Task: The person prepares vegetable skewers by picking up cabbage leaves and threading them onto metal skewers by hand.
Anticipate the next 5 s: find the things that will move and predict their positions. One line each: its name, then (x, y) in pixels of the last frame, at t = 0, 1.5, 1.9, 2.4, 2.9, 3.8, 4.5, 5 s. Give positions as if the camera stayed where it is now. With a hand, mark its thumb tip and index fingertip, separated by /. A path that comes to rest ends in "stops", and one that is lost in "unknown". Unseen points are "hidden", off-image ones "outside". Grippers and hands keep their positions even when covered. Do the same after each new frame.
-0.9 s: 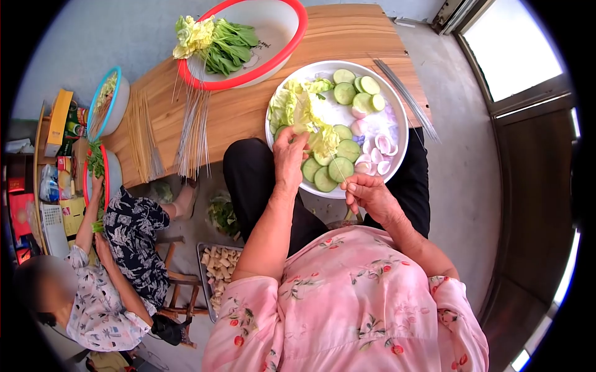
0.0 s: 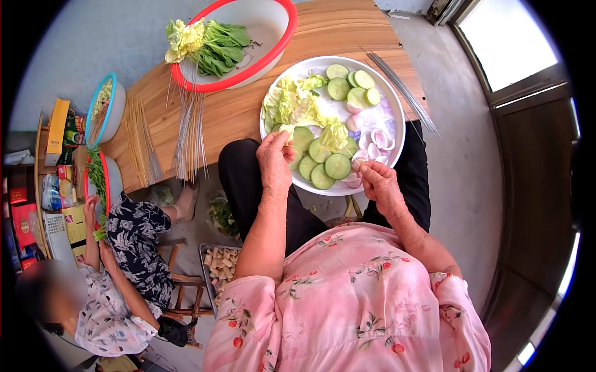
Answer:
metal skewer with cabbage on it: (336, 140) (357, 131) (346, 134) (332, 141) (331, 139) (322, 150) stops
right hand: (363, 165)/(358, 171) (374, 161)/(369, 165) (370, 165)/(364, 170) (356, 175)/(354, 174) (357, 173)/(356, 167) (356, 180)/(353, 172) unknown

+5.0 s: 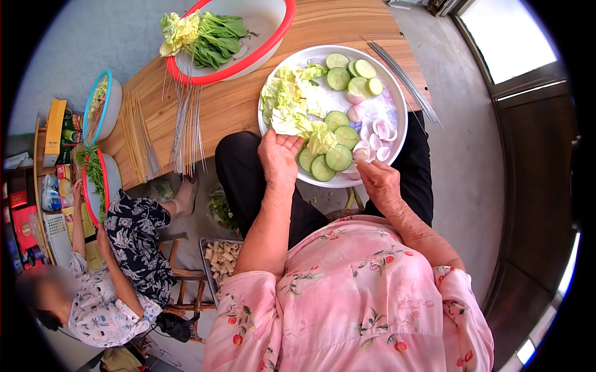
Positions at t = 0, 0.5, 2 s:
right hand: (363, 170)/(359, 162) (363, 171)/(361, 164) (371, 175)/(370, 169)

